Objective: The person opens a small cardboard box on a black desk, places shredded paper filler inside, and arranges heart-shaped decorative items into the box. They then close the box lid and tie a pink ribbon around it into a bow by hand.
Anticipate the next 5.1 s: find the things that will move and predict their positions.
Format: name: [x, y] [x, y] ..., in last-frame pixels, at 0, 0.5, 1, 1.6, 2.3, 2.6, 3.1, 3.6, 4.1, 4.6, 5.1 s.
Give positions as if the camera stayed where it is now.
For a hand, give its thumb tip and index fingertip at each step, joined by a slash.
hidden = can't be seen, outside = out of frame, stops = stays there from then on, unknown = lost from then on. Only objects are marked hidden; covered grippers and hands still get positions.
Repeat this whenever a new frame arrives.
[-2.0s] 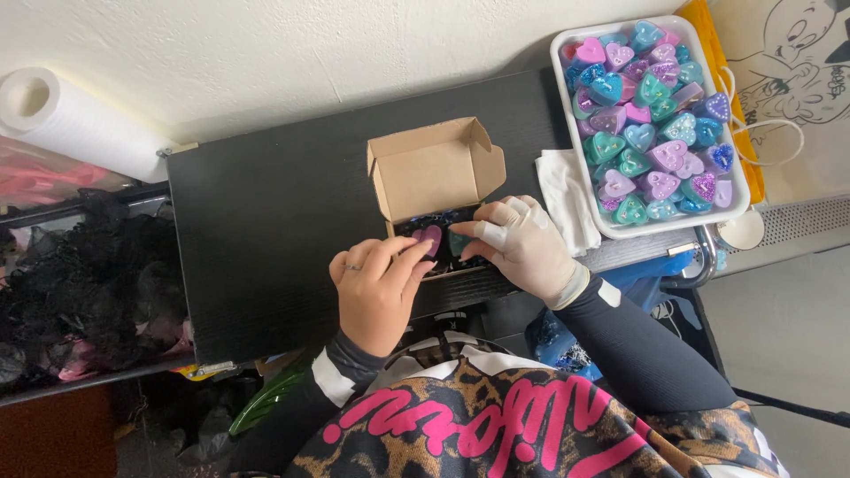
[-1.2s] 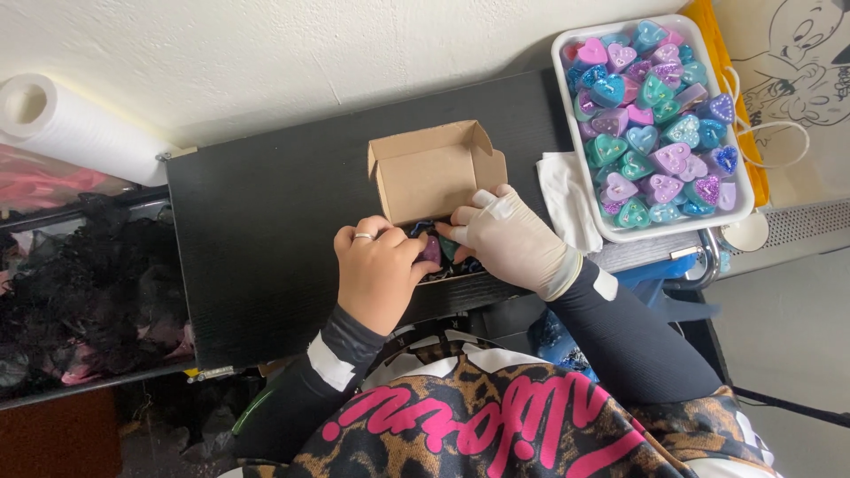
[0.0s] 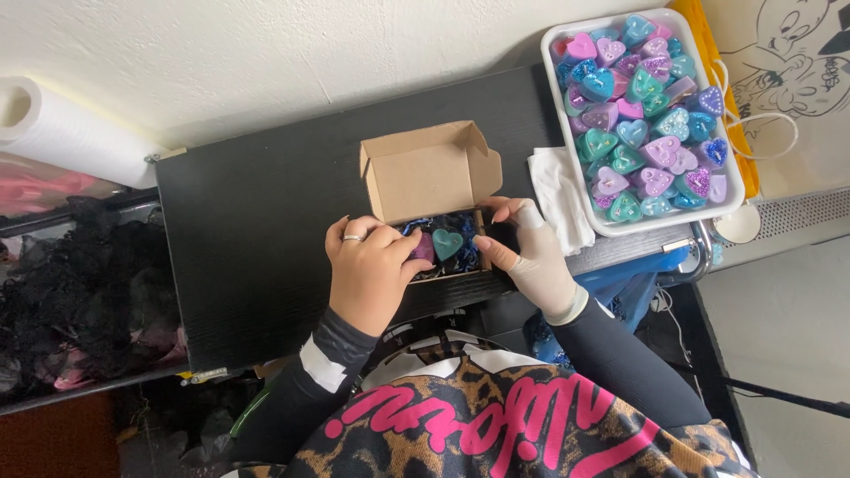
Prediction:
small brown cardboard box: [430, 215] [430, 215] [430, 215] [430, 215] [430, 215] [426, 216] [422, 216] [434, 235] [434, 250] [435, 265] [442, 266]
left hand: [427, 263]/[417, 234] [428, 263]/[419, 235] [429, 262]/[419, 235] [434, 269]/[415, 233] [420, 268]/[354, 218] [417, 289]/[338, 195] [420, 306]/[338, 194] [430, 287]/[341, 208] [415, 291]/[394, 217] [412, 287]/[400, 221] [428, 291]/[402, 226]
right hand: [477, 247]/[498, 220] [467, 282]/[470, 257] [456, 284]/[455, 269] [469, 285]/[476, 263] [461, 277]/[476, 231] [464, 286]/[477, 236] [459, 276]/[476, 243] [475, 287]/[522, 194] [468, 314]/[482, 214] [470, 323]/[481, 222] [476, 280]/[486, 222]

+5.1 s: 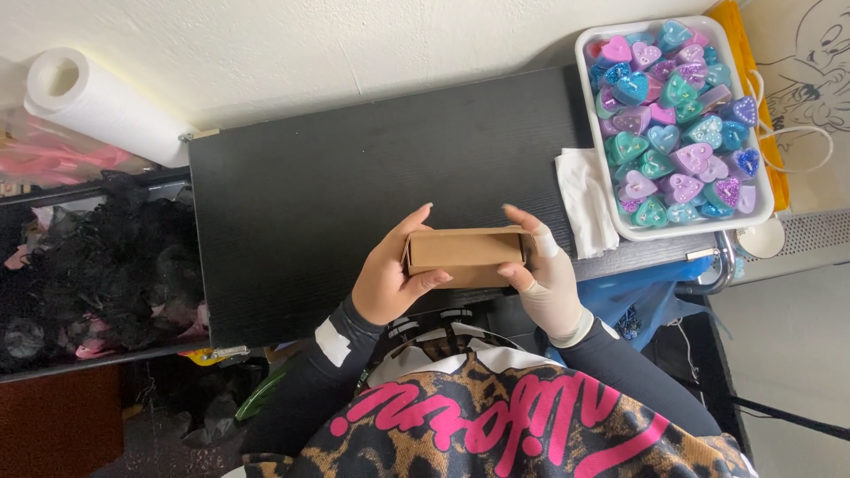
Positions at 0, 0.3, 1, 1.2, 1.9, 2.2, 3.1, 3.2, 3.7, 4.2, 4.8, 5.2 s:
small brown cardboard box: [465, 258] [464, 259] [454, 262] [455, 261] [466, 246] [465, 244] [473, 244] [473, 243] [472, 242] [469, 231] stops
sheer pink ribbon: hidden hidden hidden hidden hidden hidden hidden hidden [622, 302] [666, 307] [568, 356] [507, 326]
left hand: [450, 281]/[427, 215] [450, 274]/[422, 209] [434, 281]/[419, 254] [437, 297]/[424, 263] [458, 287]/[445, 212] [465, 284]/[452, 215] [480, 286]/[466, 215] [479, 286]/[465, 215] [477, 286]/[461, 212] [485, 297]/[447, 206] [555, 346]/[561, 298] [456, 319]/[461, 315]
right hand: [499, 273]/[510, 217] [496, 257]/[534, 187] [483, 290]/[486, 250] [484, 290]/[491, 227] [621, 311]/[666, 313] [561, 322]/[555, 313] [563, 299]/[611, 277] [569, 293]/[599, 273] [594, 317]/[615, 304] [676, 314]/[687, 298] [589, 349]/[588, 327] [553, 327]/[549, 291]

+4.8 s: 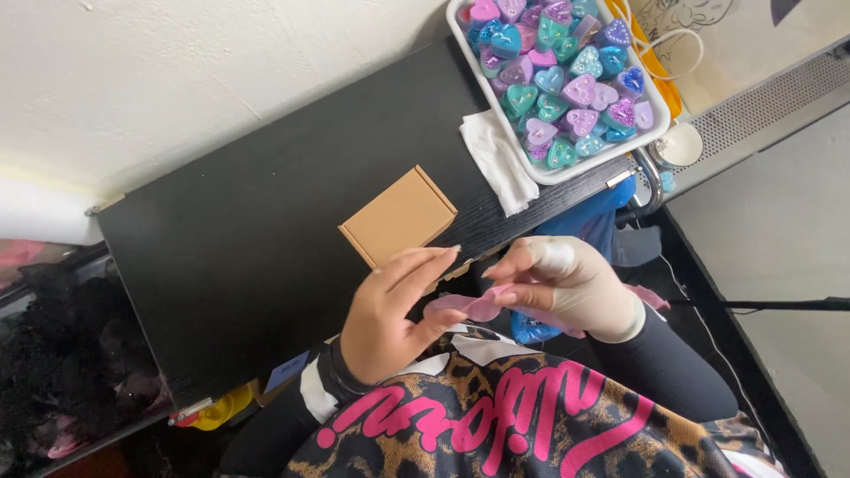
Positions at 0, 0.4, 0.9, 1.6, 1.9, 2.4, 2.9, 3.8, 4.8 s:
small brown cardboard box: [398, 218] [398, 218] [398, 218] [398, 218] [398, 218] [394, 216] [373, 242] [386, 248] [366, 236]
sheer pink ribbon: [481, 307] [429, 296] [399, 281] [423, 255] [414, 261] [374, 324] [379, 315] [395, 206] [424, 291]
left hand: [460, 302]/[448, 254] [377, 305]/[384, 300] [298, 392]/[314, 376] [282, 341]/[306, 325] [275, 305]/[287, 294] [303, 310]/[315, 305] [339, 277]/[374, 271] [350, 255]/[344, 233] [408, 287]/[380, 198]
right hand: [508, 294]/[499, 274] [474, 284]/[459, 252] [492, 252]/[476, 225] [547, 193]/[550, 201] [535, 223]/[546, 219] [423, 237]/[378, 172] [379, 305]/[398, 218] [381, 191]/[364, 167] [380, 248]/[366, 240]

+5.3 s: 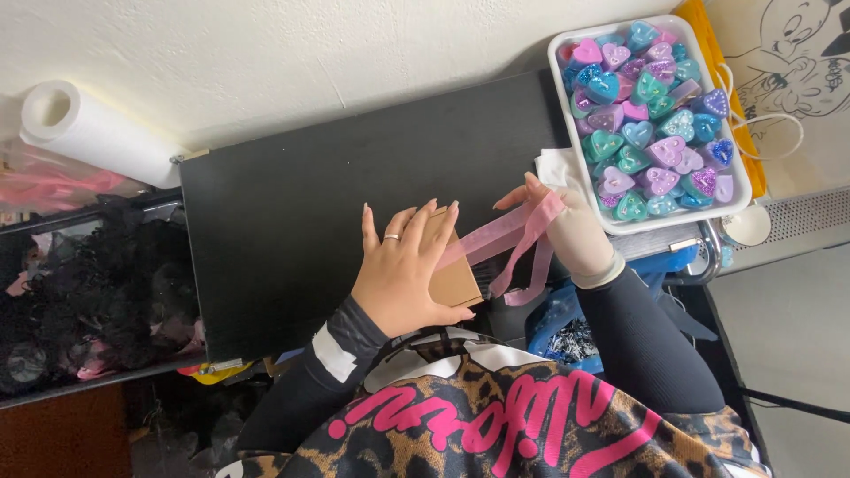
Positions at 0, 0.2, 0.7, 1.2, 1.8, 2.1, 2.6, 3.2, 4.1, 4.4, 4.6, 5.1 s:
small brown cardboard box: [442, 262] [432, 265] [420, 267] [423, 269] [428, 268] [428, 268] [438, 263] [456, 250] [480, 257] [477, 256] [481, 257] [490, 260]
sheer pink ribbon: [498, 232] [497, 223] [507, 226] [511, 238] [515, 248] [514, 253] [502, 268] [487, 240] [480, 256] [477, 260] [483, 265] [487, 268]
left hand: [472, 318]/[451, 206] [453, 322]/[461, 223] [442, 325]/[454, 238] [445, 320]/[465, 254] [447, 320]/[458, 251] [451, 318]/[457, 252] [467, 315]/[462, 254] [479, 261]/[481, 249] [466, 256]/[462, 225] [454, 255]/[453, 219] stops
right hand: [532, 181]/[503, 210] [526, 164]/[495, 200] [548, 168]/[520, 207] [554, 188]/[542, 210] [585, 210]/[579, 177] [612, 216]/[595, 181] [573, 265]/[548, 221] [410, 366]/[378, 341] [502, 243]/[468, 215] [514, 253]/[511, 242] [498, 276]/[512, 271] [518, 291]/[527, 306]

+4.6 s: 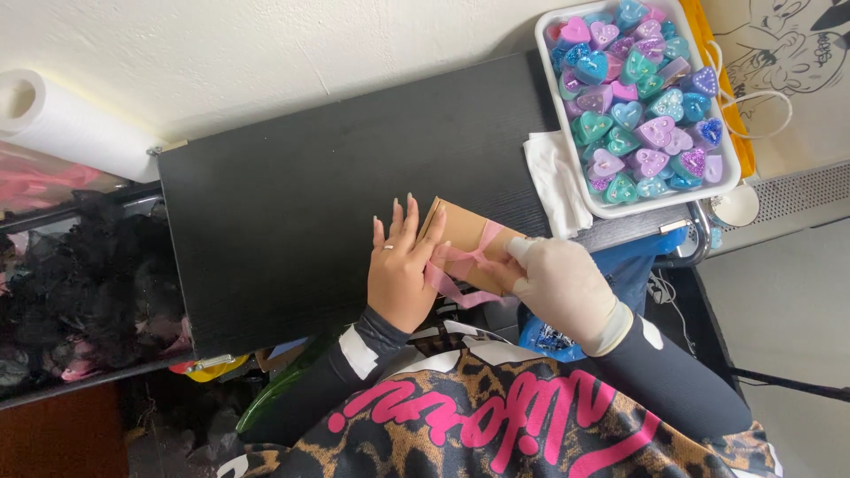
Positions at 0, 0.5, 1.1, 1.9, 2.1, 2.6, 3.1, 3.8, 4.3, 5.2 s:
small brown cardboard box: [471, 248] [480, 252] [484, 253] [485, 252] [485, 252] [485, 252] [494, 268] [519, 284] [458, 276] [439, 288]
sheer pink ribbon: [474, 256] [478, 260] [481, 258] [480, 256] [479, 256] [480, 260] [490, 271] [527, 288] [462, 279] [443, 291]
left hand: [442, 249]/[441, 208] [446, 244]/[446, 213] [449, 242]/[449, 213] [443, 244]/[450, 211] [443, 245]/[451, 212] [449, 242]/[451, 214] [451, 256]/[454, 229] [389, 325]/[413, 315] [403, 292]/[434, 274] [366, 275]/[426, 259]
right hand: [489, 267]/[503, 262] [510, 282]/[520, 296] [545, 290]/[528, 273] [512, 283]/[537, 270] [515, 282]/[541, 265] [526, 283]/[527, 278] [532, 285]/[528, 269] [577, 281]/[545, 248] [516, 274]/[509, 256] [508, 292]/[480, 290]

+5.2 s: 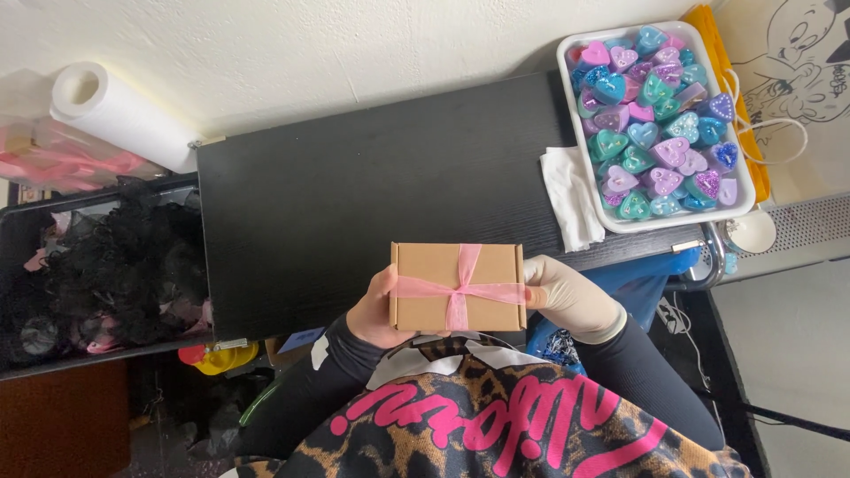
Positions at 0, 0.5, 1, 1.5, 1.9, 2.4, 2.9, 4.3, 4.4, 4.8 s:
small brown cardboard box: [457, 287] [454, 265] [457, 251] [450, 249] [451, 247] [456, 251] [447, 253] [453, 260] [457, 261] [465, 262]
sheer pink ribbon: [461, 289] [454, 267] [459, 246] [455, 243] [460, 244] [451, 248] [437, 246] [450, 242] [458, 249] [462, 250]
left hand: [388, 268]/[445, 258] [404, 241]/[428, 239] [440, 249]/[408, 213] [434, 250]/[386, 207] [498, 324]/[495, 287] [429, 262]/[429, 223] [312, 126]/[302, 141] [453, 258]/[455, 232] [456, 260]/[455, 228] [459, 261]/[455, 229]
right hand: [524, 294]/[496, 292] [510, 282]/[532, 294] [495, 257]/[518, 275] [496, 238]/[483, 262] [498, 235]/[489, 266] [497, 237]/[483, 262] [498, 251]/[491, 272] [488, 270]/[488, 280] [474, 290]/[483, 277] [469, 291]/[481, 270]

